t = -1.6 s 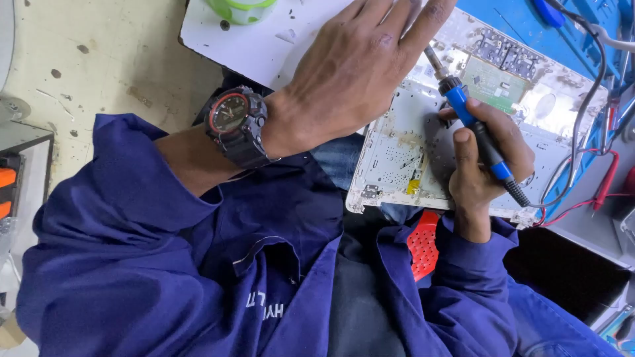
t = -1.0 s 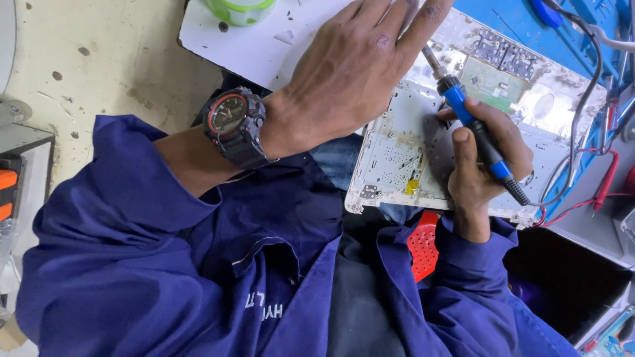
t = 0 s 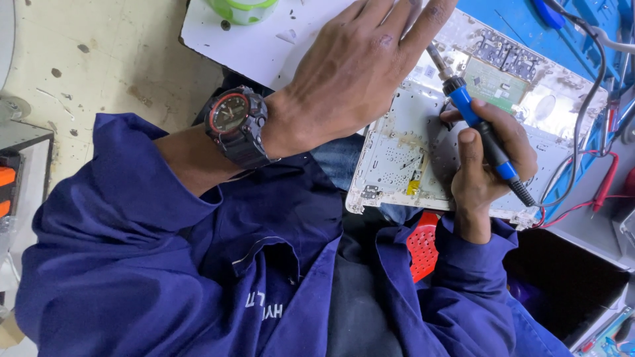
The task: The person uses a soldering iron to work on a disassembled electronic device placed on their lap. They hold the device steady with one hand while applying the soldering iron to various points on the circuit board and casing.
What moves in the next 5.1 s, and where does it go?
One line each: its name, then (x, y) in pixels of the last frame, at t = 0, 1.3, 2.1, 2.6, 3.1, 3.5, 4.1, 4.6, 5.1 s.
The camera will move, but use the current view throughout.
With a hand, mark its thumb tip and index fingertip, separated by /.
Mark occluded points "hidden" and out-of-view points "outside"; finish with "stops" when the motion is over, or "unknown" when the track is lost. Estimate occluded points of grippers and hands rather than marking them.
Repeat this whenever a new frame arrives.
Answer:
left hand: (390, 33)/outside (401, 35)/outside (394, 32)/outside (390, 37)/outside (394, 33)/outside (394, 33)/outside (398, 33)/outside (407, 29)/outside (406, 28)/outside

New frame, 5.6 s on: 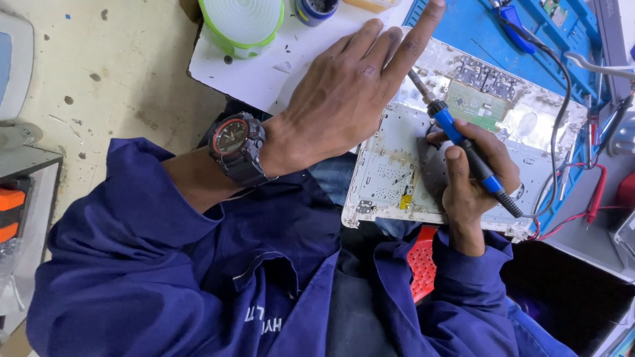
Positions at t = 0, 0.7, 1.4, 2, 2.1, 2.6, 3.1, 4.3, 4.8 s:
blue and black soldering iron: (462, 147) (464, 145) (543, 133) (530, 21) (519, 35) (469, 57) (454, 58) stops
white laptop palmrest panel: (464, 149) (463, 147) (521, 171) (522, 142) (517, 140) (507, 147) (500, 154) stops
left hand: (389, 58)/(436, 17) (379, 65)/(435, 14) (398, 80)/(455, 10) (435, 140)/(449, 122) (435, 139)/(444, 124) (432, 146)/(434, 130) stops
right hand: (451, 148)/(458, 124) (453, 147)/(459, 124) (510, 124)/(521, 103) (511, 18)/(513, 18) (504, 32)/(502, 29) (475, 51)/(461, 50) (461, 55)/(453, 88) (459, 56)/(450, 86) (465, 55)/(455, 90)

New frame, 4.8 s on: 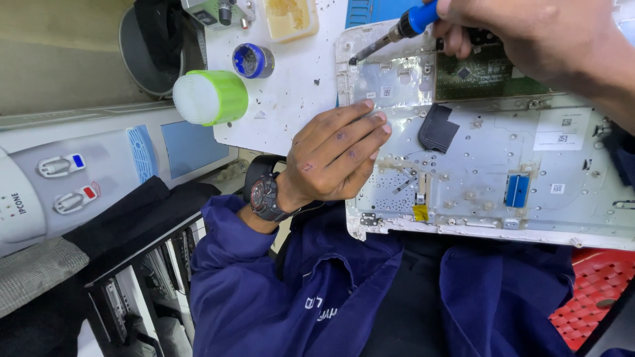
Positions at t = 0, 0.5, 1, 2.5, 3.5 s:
blue and black soldering iron: (430, 13) (429, 18) (433, 13) outside outside
white laptop palmrest panel: (514, 131) (512, 131) (514, 131) (436, 126) (412, 134)
left hand: (371, 147)/(388, 129) (370, 146)/(387, 129) (372, 146)/(388, 130) (351, 142)/(368, 127) (347, 137)/(360, 132)
right hand: (441, 2)/(456, 47) (443, 8)/(451, 37) (444, 1)/(449, 29) outside outside

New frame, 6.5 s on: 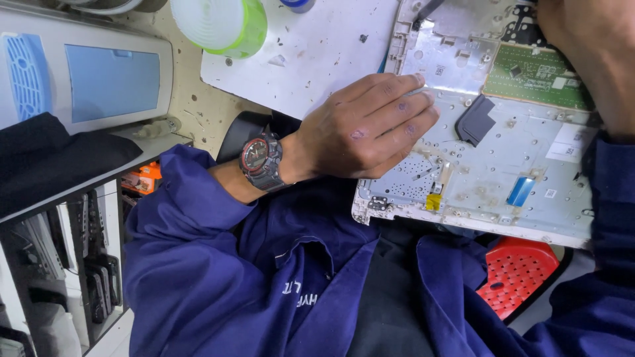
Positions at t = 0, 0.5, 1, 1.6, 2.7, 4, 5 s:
blue and black soldering iron: hidden hidden outside (613, 12) (580, 25) (571, 24) (572, 25)
white laptop palmrest panel: (531, 129) (532, 131) (534, 133) (561, 140) (557, 134) (528, 134) (527, 132)

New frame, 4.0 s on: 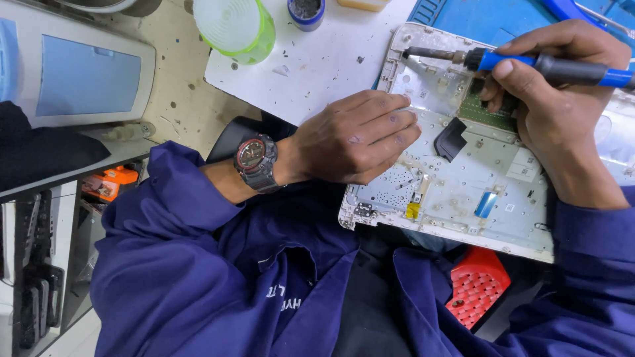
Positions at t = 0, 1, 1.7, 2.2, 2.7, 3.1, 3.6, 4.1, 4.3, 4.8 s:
blue and black soldering iron: (526, 65) (526, 67) (520, 68) (527, 67) (521, 68) (526, 71) (536, 64) (533, 68) (561, 58) (592, 166)
white laptop palmrest panel: (496, 148) (495, 147) (493, 146) (493, 147) (491, 146) (491, 146) (491, 145) (491, 148) (505, 154) (536, 195)
left hand: (403, 138)/(415, 131) (401, 138)/(414, 131) (402, 139)/(413, 131) (402, 139)/(414, 132) (402, 139)/(413, 131) (402, 139)/(414, 130) (401, 137)/(413, 131) (401, 139)/(413, 132) (404, 140)/(415, 133) (406, 245)/(420, 229)
right hand: (493, 60)/(506, 53) (491, 60)/(507, 54) (484, 68)/(502, 56) (492, 63)/(508, 53) (486, 66)/(504, 56) (491, 63)/(511, 57) (502, 56)/(520, 53) (504, 56)/(520, 54) (529, 56)/(538, 39) (583, 163)/(539, 139)

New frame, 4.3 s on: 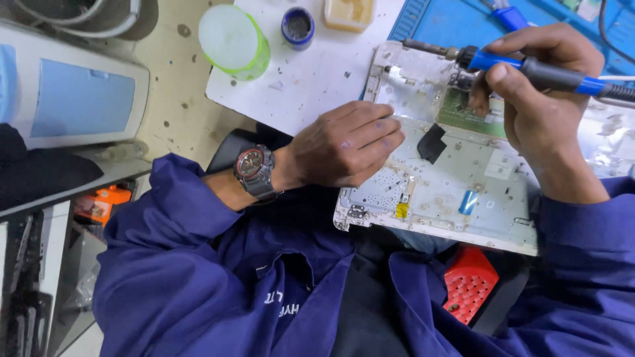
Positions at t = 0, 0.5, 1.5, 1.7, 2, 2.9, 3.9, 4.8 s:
blue and black soldering iron: (516, 67) (546, 155) outside outside outside outside (619, 214) (620, 250)
white laptop palmrest panel: (476, 151) (504, 183) (504, 184) (496, 179) (492, 177) (484, 182) (483, 174) (476, 192)
left hand: (389, 142)/(398, 136) (396, 235)/(407, 220) (396, 233)/(423, 233) (392, 236)/(404, 236) (385, 237)/(387, 234) (370, 231)/(365, 232) (376, 226)/(387, 214) (385, 244)/(386, 234)
right hand: (490, 67)/(496, 53) (538, 152)/(502, 135) outside outside outside outside (616, 208)/(609, 202) (626, 247)/(619, 237)

